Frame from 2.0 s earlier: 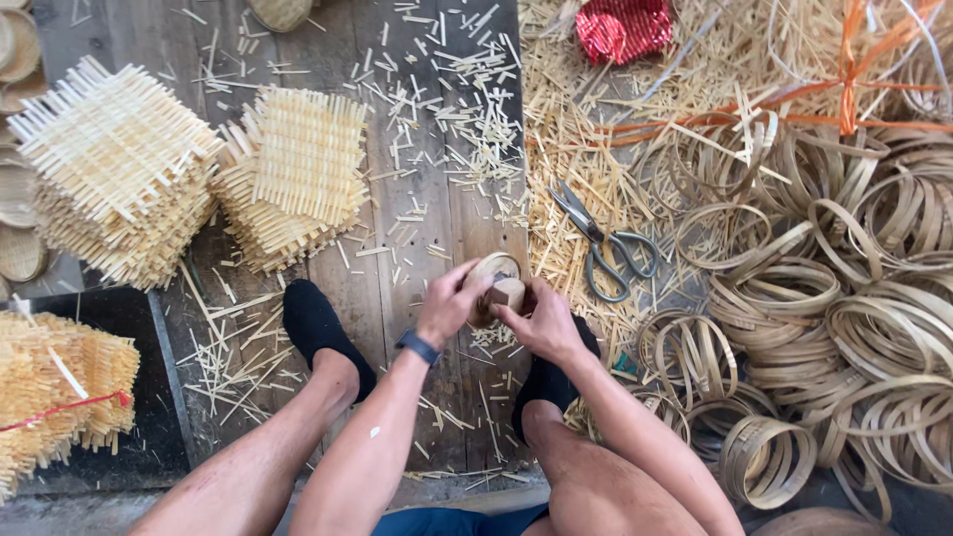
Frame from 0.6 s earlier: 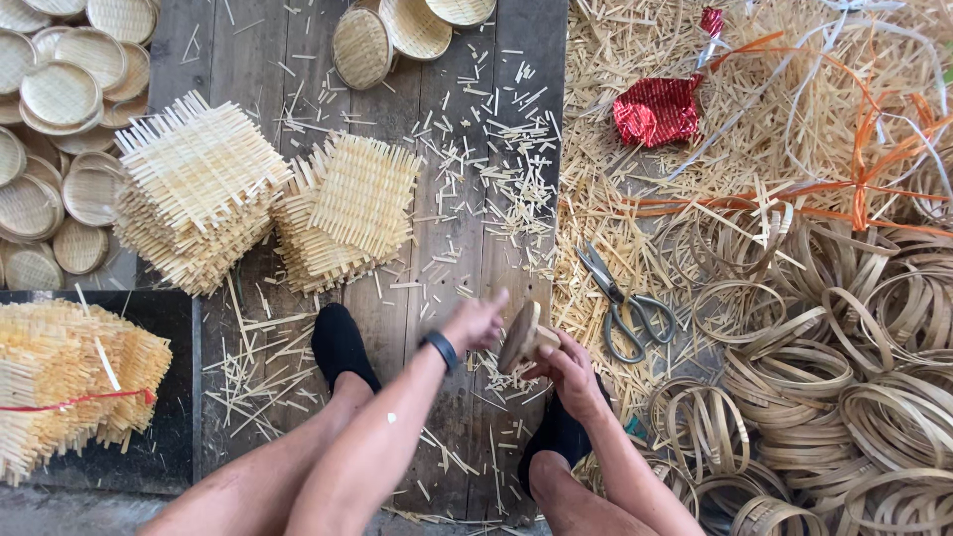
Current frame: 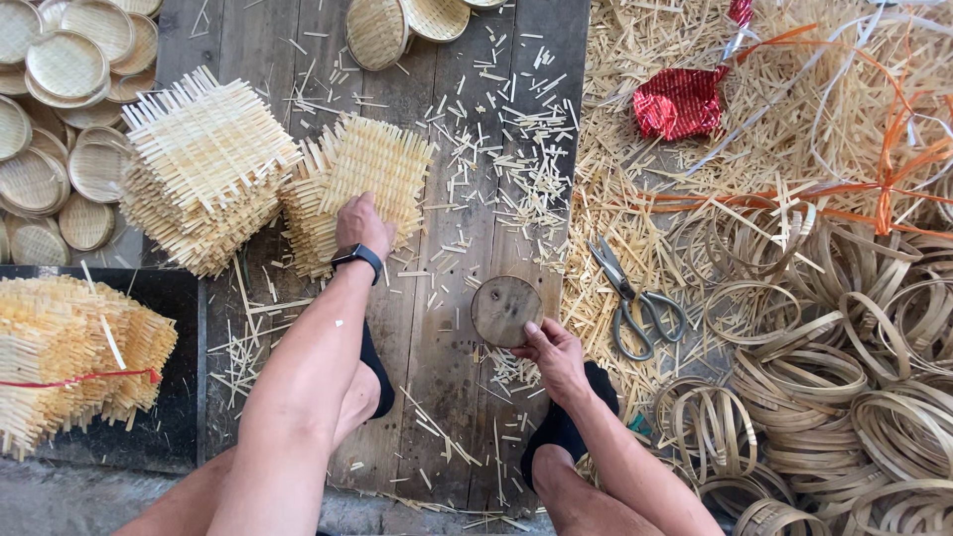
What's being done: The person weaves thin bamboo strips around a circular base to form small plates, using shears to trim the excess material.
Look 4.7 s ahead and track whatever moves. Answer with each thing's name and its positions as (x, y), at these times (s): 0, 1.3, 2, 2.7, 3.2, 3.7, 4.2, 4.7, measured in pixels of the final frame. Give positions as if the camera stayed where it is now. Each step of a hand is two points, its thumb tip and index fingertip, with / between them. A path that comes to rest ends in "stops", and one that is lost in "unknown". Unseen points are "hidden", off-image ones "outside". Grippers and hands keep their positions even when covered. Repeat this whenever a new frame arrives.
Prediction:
woven bamboo mat: (377, 176) (512, 307) (509, 302) (532, 306) stops
bamboo strip ring: hidden hidden hidden (709, 306) (675, 327) (616, 305) (611, 323) (631, 416)
left hand: (395, 222)/(373, 202) (478, 304)/(449, 280) (475, 304)/(469, 291) (433, 270)/(411, 257) (648, 322)/(654, 322) (560, 280)/(573, 284) (574, 317)/(592, 309) (614, 365)/(610, 355)
right hand: (531, 326)/(520, 322) (544, 308)/(551, 299) (553, 306)/(566, 301) (687, 319)/(691, 323) (654, 372)/(654, 364) (782, 349)/(819, 336) (651, 355)/(667, 338) (635, 353)/(638, 329)

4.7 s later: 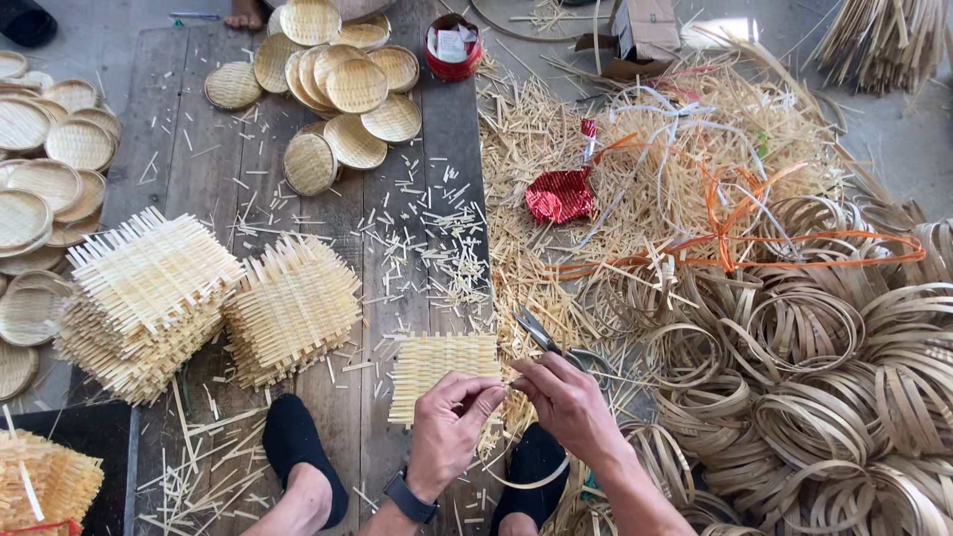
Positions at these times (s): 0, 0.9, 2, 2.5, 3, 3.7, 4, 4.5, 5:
bamboo strip ring: (524, 435) (477, 384) (442, 397) (431, 392) (448, 366) (451, 363) (455, 365) (456, 375) (454, 378)
left hand: (502, 393)/(499, 388) (432, 343)/(456, 368) (394, 355)/(413, 377) (374, 342)/(386, 360) (413, 359)/(410, 353) (421, 365)/(414, 354) (424, 367)/(416, 359) (426, 362)/(419, 359) (443, 346)/(442, 336)
right hand: (518, 382)/(515, 362) (496, 387)/(500, 373) (492, 352)/(478, 382) (482, 373)/(464, 388) (484, 362)/(491, 356) (483, 357)/(490, 351) (488, 358)/(493, 350) (487, 367)/(493, 363) (479, 373)/(483, 385)

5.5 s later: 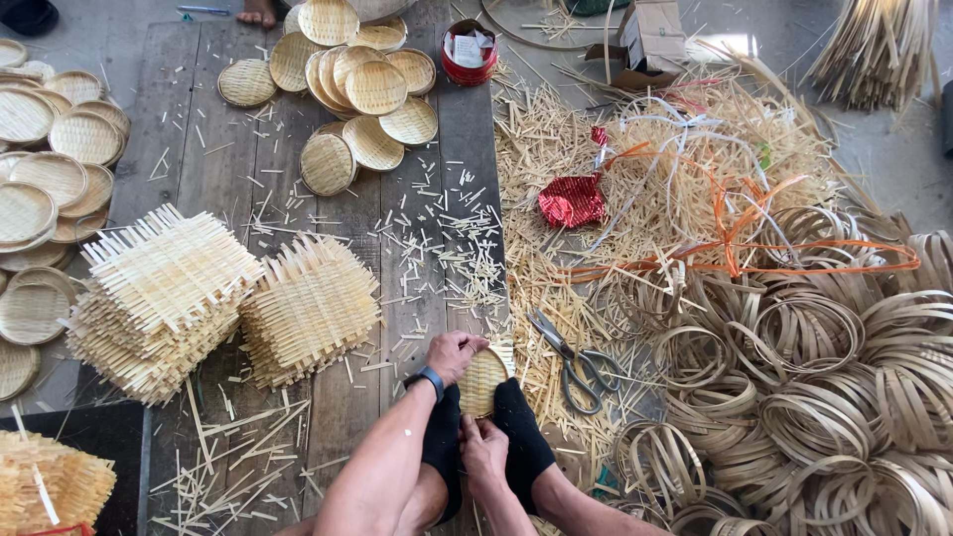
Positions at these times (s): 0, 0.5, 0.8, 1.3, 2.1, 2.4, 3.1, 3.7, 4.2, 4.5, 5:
round wooden mold with block handle: hidden hidden hidden (452, 360) (458, 350) (470, 351) (478, 359) (470, 357) stops
metal shears: (573, 359) (573, 359) (573, 359) (573, 359) (560, 376) (543, 360) (526, 356) (525, 361) (528, 357) (522, 356) (515, 358)
woven bamboo mat: (479, 380) (475, 370) (477, 374) (458, 358) (464, 347) (472, 345) (479, 349) (475, 347) (474, 348) stops
left hand: (485, 341)/(481, 340) (480, 335)/(475, 340) (479, 342)/(475, 338) (458, 398)/(473, 383) (456, 367)/(479, 346) (465, 366)/(478, 342) (487, 374)/(476, 347) (471, 375)/(471, 345) (482, 382)/(479, 353) (487, 373)/(484, 351) (470, 378)/(482, 363)
right hand: (465, 413)/(458, 427) (497, 348)/(500, 358) (500, 352)/(507, 356) (599, 368)/(606, 365) (544, 392)/(570, 399) (543, 378)/(567, 358) (542, 362)/(558, 350) (555, 364)/(565, 361) (553, 368)/(562, 356) (535, 368)/(556, 351) (530, 368)/(549, 353)

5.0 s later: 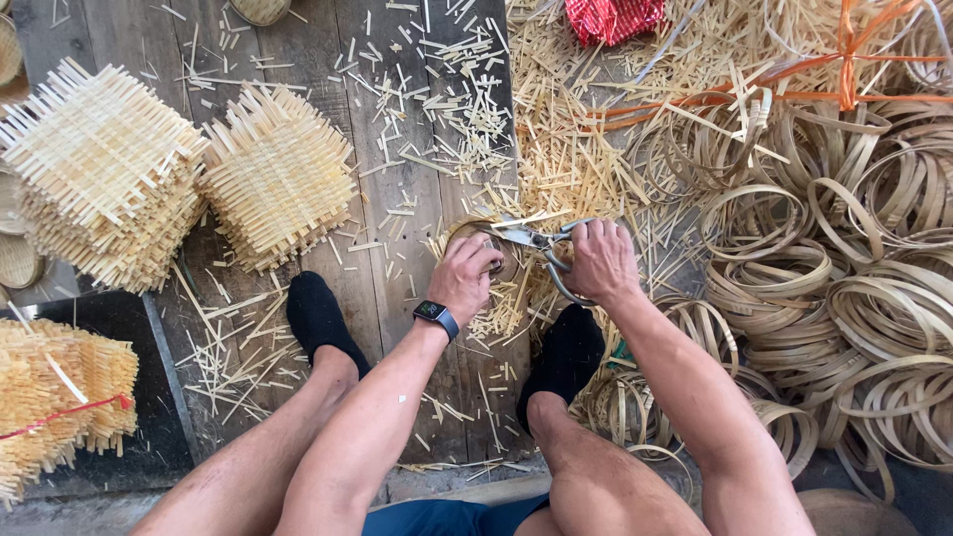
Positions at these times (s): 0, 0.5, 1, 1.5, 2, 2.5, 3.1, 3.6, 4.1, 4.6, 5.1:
round wooden mold with block handle: (481, 250) (483, 255) (486, 257) (487, 258) (485, 264) (482, 265) (486, 270) (495, 268) (487, 275) (488, 272) (515, 283)
metal shears: (543, 243) (548, 247) (564, 249) (565, 249) (562, 249) (554, 254) (603, 222) stops
woven bamboo mat: (481, 246) (481, 249) (486, 253) (487, 255) (484, 262) (481, 262) (487, 269) (495, 270) (487, 276) (488, 272) (503, 276)
left hand: (485, 270)/(499, 254) (500, 268)/(478, 233) (492, 280)/(492, 238) (497, 281)/(505, 253) (503, 287)/(493, 247) (491, 288)/(498, 255) (459, 246)/(451, 240) (472, 244)/(467, 240) (462, 286)/(470, 280) (463, 283)/(467, 278) (507, 291)/(492, 252)
right hand: (561, 255)/(588, 236) (573, 257)/(593, 250) (591, 259)/(608, 251) (594, 259)/(612, 249) (595, 266)/(607, 255) (578, 269)/(599, 253) (568, 257)/(577, 242) (525, 251)/(528, 255) (522, 285)/(524, 288) (520, 282)/(527, 284) (509, 292)/(524, 276)

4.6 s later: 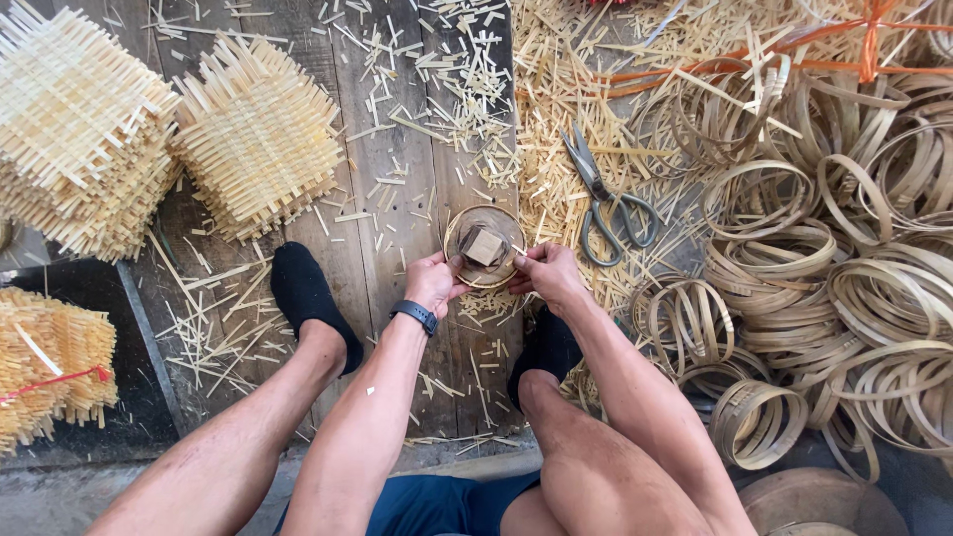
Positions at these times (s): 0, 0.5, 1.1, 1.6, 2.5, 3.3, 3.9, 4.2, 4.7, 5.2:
round wooden mold with block handle: (484, 246) (511, 257) (543, 248) (524, 265) (490, 246) (463, 230) (463, 230) hidden hidden hidden
woven bamboo mat: (484, 246) (499, 250) (435, 235) (454, 250) hidden hidden hidden hidden hidden hidden
bamboo strip ring: (484, 246) (499, 250) (435, 235) (454, 250) hidden hidden hidden hidden hidden hidden
woven bamboo mat: (259, 127) (259, 127) (259, 127) (259, 127) (259, 127) (251, 116) (235, 111) (449, 217) (467, 224) (467, 218)
left hand: (458, 257)/(462, 252) (503, 265)/(489, 224) (392, 195)/(429, 209) (431, 213)/(448, 220) (479, 231)/(492, 248) (270, 161)/(275, 149) (256, 144)/(243, 122) (452, 267)/(471, 254) (434, 233)/(427, 224) (435, 229)/(426, 216)
right hand: (517, 256)/(524, 259) (505, 267)/(520, 250) (571, 252)/(551, 246) (547, 269)/(537, 260) (535, 245)/(506, 238) (513, 249)/(504, 251) (525, 240)/(513, 240) (549, 218)/(522, 226) (513, 233)/(522, 230) (547, 217)/(555, 213)

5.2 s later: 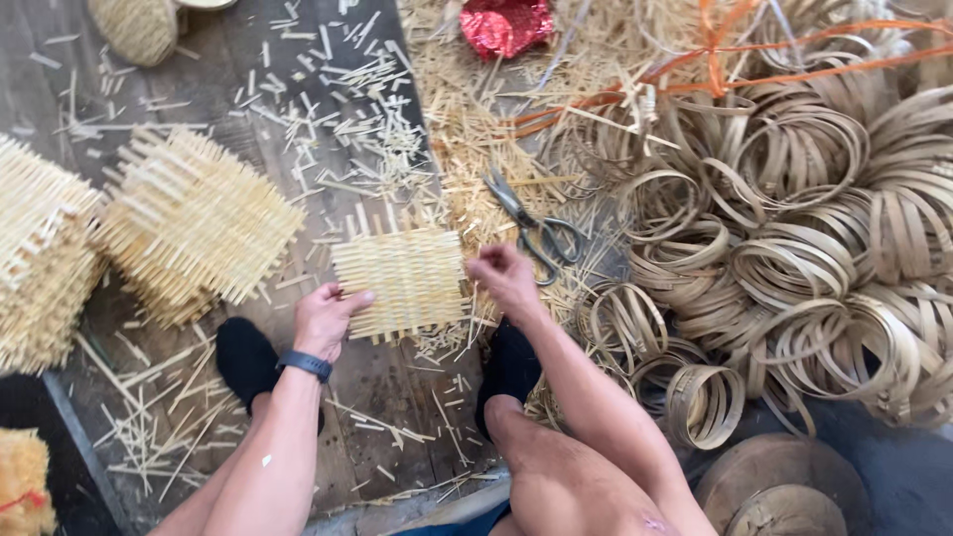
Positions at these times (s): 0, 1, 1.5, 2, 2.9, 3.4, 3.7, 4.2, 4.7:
woven bamboo mat: (399, 280) (413, 307) stops
bamboo strip ring: hidden (721, 204) (500, 363) (523, 527) (433, 361) (429, 349) (431, 375) (393, 369) (415, 342)
left hand: (369, 297)/(359, 286) (381, 273)/(362, 251) (438, 343)/(456, 323) (414, 399)/(474, 393) (354, 316)/(409, 358) (349, 302)/(361, 340) (343, 296)/(339, 331) (296, 276)/(305, 307) (353, 291)/(353, 325)
right hand: (474, 267)/(481, 261) (668, 235)/(668, 232) (557, 366)/(582, 374) (483, 496)/(444, 472) (450, 375)/(469, 308) (492, 285)/(485, 327) (488, 291)/(470, 346) (476, 338)/(470, 374) (469, 284)/(502, 326)

